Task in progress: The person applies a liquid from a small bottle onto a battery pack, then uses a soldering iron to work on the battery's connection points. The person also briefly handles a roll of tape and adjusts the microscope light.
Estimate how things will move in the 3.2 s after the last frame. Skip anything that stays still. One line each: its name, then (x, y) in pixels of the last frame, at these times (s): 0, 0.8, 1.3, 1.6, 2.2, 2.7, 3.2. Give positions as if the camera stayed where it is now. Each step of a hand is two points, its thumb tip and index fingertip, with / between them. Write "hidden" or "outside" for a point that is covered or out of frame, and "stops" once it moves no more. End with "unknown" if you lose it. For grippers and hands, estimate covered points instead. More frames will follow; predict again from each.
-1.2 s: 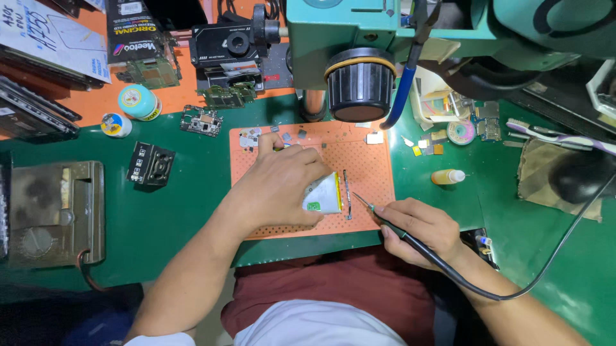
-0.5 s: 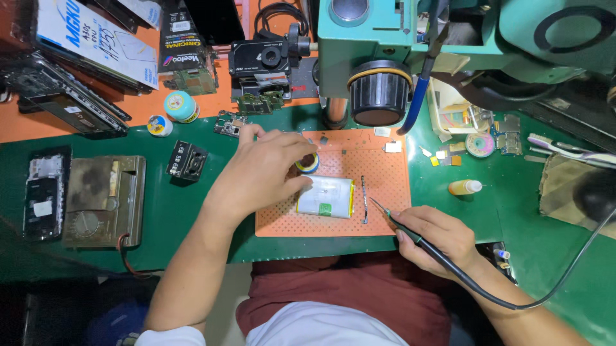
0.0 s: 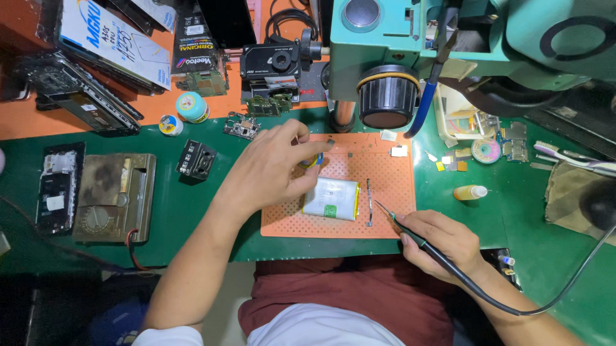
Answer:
silver battery pack with yellow edge: (332, 199) (332, 199) (332, 199) (336, 198) (297, 195) (262, 190) (245, 185)
small blue and yellow tape roll: (312, 161) (315, 112) stops
left hand: (315, 170)/(325, 151) (315, 122)/(316, 108) (324, 125)/(321, 108) (339, 217)/(338, 177) (304, 218)/(296, 176) (268, 209)/(271, 171) (344, 195)/(346, 187)

